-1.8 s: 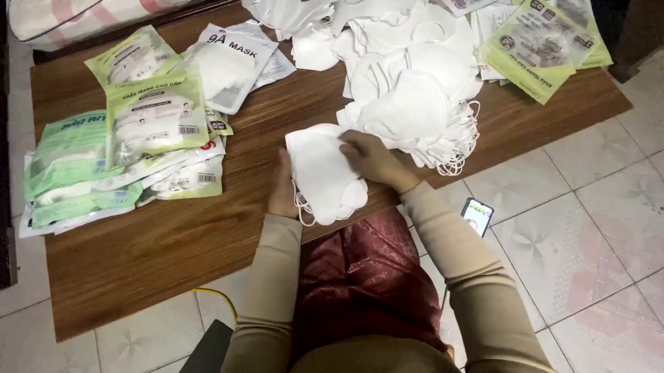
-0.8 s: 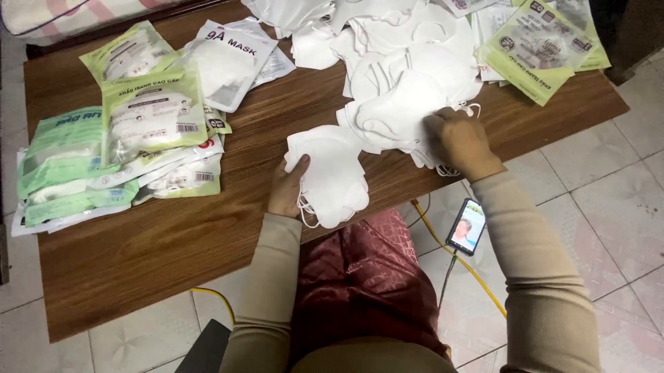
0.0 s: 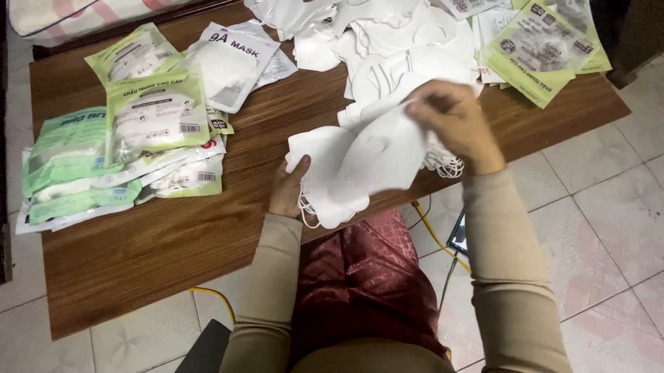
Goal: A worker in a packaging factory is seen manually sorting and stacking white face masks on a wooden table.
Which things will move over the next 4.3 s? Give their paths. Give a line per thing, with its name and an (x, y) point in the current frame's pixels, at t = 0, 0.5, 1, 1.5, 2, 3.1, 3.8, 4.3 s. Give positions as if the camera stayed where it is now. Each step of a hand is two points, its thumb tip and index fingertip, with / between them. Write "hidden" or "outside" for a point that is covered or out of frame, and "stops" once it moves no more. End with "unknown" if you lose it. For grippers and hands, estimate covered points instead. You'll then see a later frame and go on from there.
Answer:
bunch of white face masks: hidden hidden hidden hidden hidden (398, 164) (332, 173) (303, 165)
white face mask: (382, 153) (333, 180) (335, 174) (335, 174) (335, 174) hidden hidden hidden
white face mask: hidden hidden hidden hidden hidden hidden (416, 165) (400, 163)
left hand: (309, 153)/(308, 153) (318, 162)/(308, 148) (318, 161)/(313, 149) (318, 160)/(318, 153) (318, 162)/(319, 155) (308, 155)/(319, 158) (313, 153)/(314, 145) (281, 157)/(285, 145)
right hand: (401, 109)/(401, 101) (312, 143)/(315, 137) (437, 143)/(425, 122) (431, 138)/(424, 128) (429, 138)/(419, 121) (383, 137)/(377, 124) (432, 162)/(417, 146) (419, 173)/(410, 167)

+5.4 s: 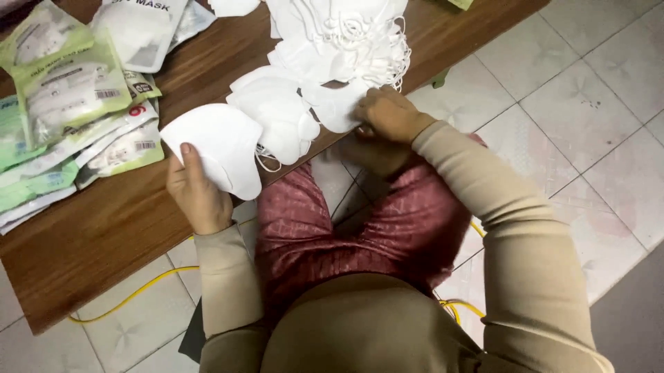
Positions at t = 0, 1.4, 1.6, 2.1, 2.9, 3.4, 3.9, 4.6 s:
bunch of white face masks: (216, 145) (268, 152) (277, 171) (284, 180) (211, 171) (196, 137) (197, 132) (253, 98)
white face mask: (338, 106) (336, 161) (304, 179) (288, 179) (211, 171) (196, 137) (197, 132) hidden
white face mask: hidden hidden hidden hidden (267, 117) (278, 118) (271, 117) (278, 70)
left hand: (181, 139)/(195, 132) (245, 140)/(249, 134) (251, 151)/(258, 144) (249, 161)/(262, 151) (177, 169)/(176, 161) (159, 133)/(165, 127) (162, 129)/(170, 125) (225, 84)/(227, 87)
right hand: (360, 126)/(357, 119) (325, 142)/(317, 132) (284, 158)/(280, 148) (270, 145)/(270, 140) (275, 118)/(284, 87) (296, 93)/(293, 84) (283, 96)/(286, 80) (295, 48)/(290, 37)

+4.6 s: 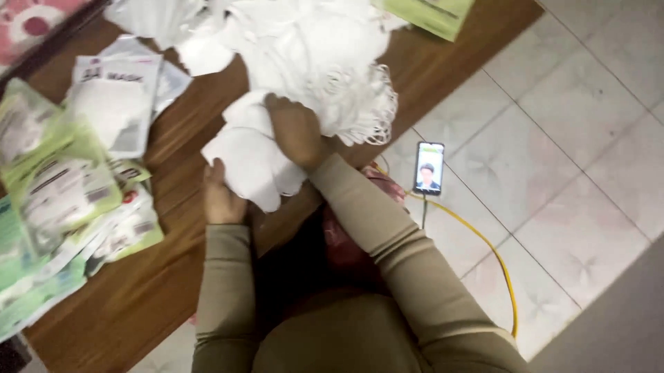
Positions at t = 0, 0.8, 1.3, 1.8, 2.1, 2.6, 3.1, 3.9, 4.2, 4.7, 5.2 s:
bunch of white face masks: (244, 166) (234, 180) (184, 198) (195, 203) (195, 195) (223, 183) (188, 200) (196, 195) (197, 195) (203, 190) (202, 195)
white face mask: (265, 140) (240, 178) (186, 197) (196, 203) (195, 196) hidden hidden hidden hidden hidden hidden
white face mask: hidden hidden (257, 158) (257, 158) (251, 151) (226, 181) (189, 200) (196, 195) hidden hidden hidden
white face mask: hidden hidden hidden hidden hidden hidden (258, 163) (257, 151) (223, 165) (207, 187) (202, 196)
left hand: (214, 160)/(216, 160) (191, 182)/(203, 174) (146, 206)/(150, 193) (161, 207)/(157, 195) (163, 202)/(154, 192) (183, 189)/(187, 176) (152, 212)/(118, 203) (164, 203)/(158, 197) (159, 199)/(164, 189) (169, 200)/(153, 193) (165, 207)/(157, 200)
right hand: (279, 117)/(272, 105) (245, 139)/(243, 130) (259, 143)/(261, 115) (269, 138)/(270, 121) (256, 125)/(251, 110) (234, 161)/(228, 137) (260, 140)/(261, 114) (262, 121)/(254, 102) (232, 141)/(232, 126) (230, 149)/(231, 137) (262, 150)/(262, 128)

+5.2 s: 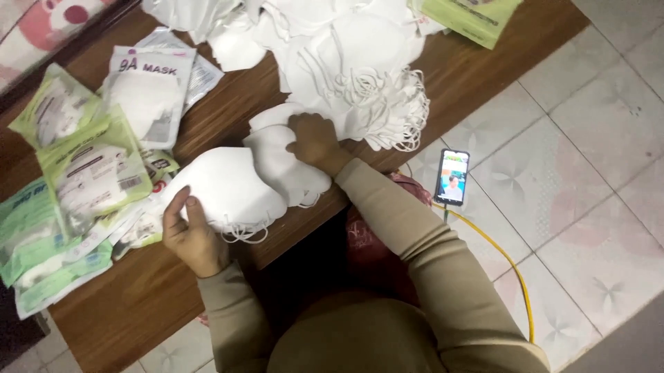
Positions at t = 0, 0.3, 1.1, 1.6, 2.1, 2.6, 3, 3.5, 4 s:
bunch of white face masks: (228, 189) (223, 194) (258, 185) (223, 193) (216, 193) (204, 196) (236, 188) (251, 218) (257, 215)
white face mask: (285, 164) (287, 154) (273, 185) (250, 187) (265, 177) (250, 149) (239, 183) (252, 217) (258, 214)
white face mask: hidden hidden hidden hidden hidden hidden hidden (283, 160) (286, 138)
left hand: (193, 198)/(186, 190) (188, 201)/(180, 195) (219, 176)/(224, 169) (177, 191)/(186, 178) (166, 198)/(177, 186) (164, 201)/(167, 194) (214, 192)/(193, 187) (223, 218)/(215, 210) (232, 216)/(226, 209)
right hand: (288, 147)/(289, 125) (297, 130)/(295, 111) (265, 161)/(265, 146) (276, 169)/(271, 156) (276, 176)/(279, 164) (268, 155)/(282, 148) (264, 172)/(266, 165) (280, 149)/(280, 120) (293, 99)/(296, 93)

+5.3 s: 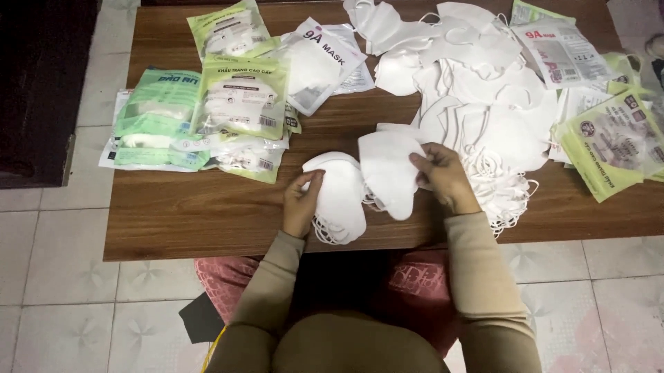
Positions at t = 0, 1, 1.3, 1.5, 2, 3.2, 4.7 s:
white face mask: (390, 171) (341, 198) (340, 198) hidden hidden hidden hidden
white face mask: hidden (399, 162) (401, 155) (381, 171) (340, 194) hidden hidden
white face mask: hidden hidden hidden hidden (391, 164) (346, 189) (337, 197)
left hand: (319, 173)/(321, 173) (319, 180)/(324, 169) (320, 179)/(324, 172) (320, 170)/(323, 169) (318, 174)/(318, 174) (319, 173)/(322, 168) (309, 180)/(313, 184)
right hand: (410, 155)/(412, 153) (412, 148)/(428, 132) (429, 138)/(432, 133) (402, 151)/(402, 147) (393, 152)/(395, 145) (368, 165)/(371, 164) (387, 158)/(387, 153)

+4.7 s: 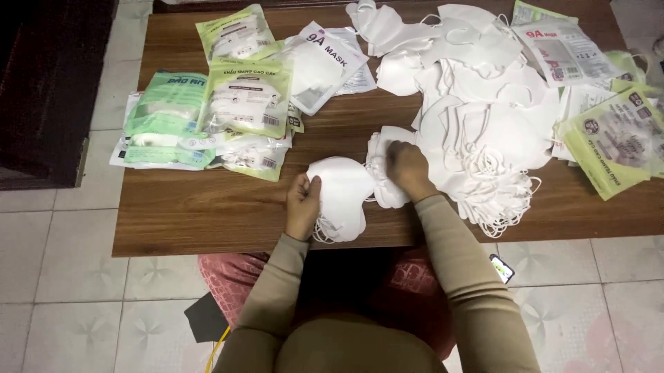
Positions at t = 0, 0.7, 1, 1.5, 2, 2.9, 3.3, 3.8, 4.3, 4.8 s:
white face mask: hidden (391, 173) (395, 169) (362, 196) (357, 207) (354, 207) (352, 205) hidden hidden hidden
white face mask: hidden hidden hidden hidden hidden (401, 169) (414, 164) (356, 208) stops
left hand: (313, 180)/(316, 184) (318, 187)/(320, 191) (315, 176)/(319, 179) (336, 174)/(343, 172) (343, 182)/(346, 175) (333, 184)/(337, 178) (331, 180)/(337, 176) (327, 178)/(339, 176) (336, 185)/(338, 175) (335, 185)/(331, 169)
right hand: (390, 158)/(390, 154) (389, 153)/(392, 140) (392, 141)/(396, 126) (346, 189)/(353, 161) (335, 203)/(337, 154) (396, 152)/(402, 136) (413, 148)/(420, 137) (345, 196)/(352, 188) (385, 160)/(397, 136) (397, 142)/(400, 134)

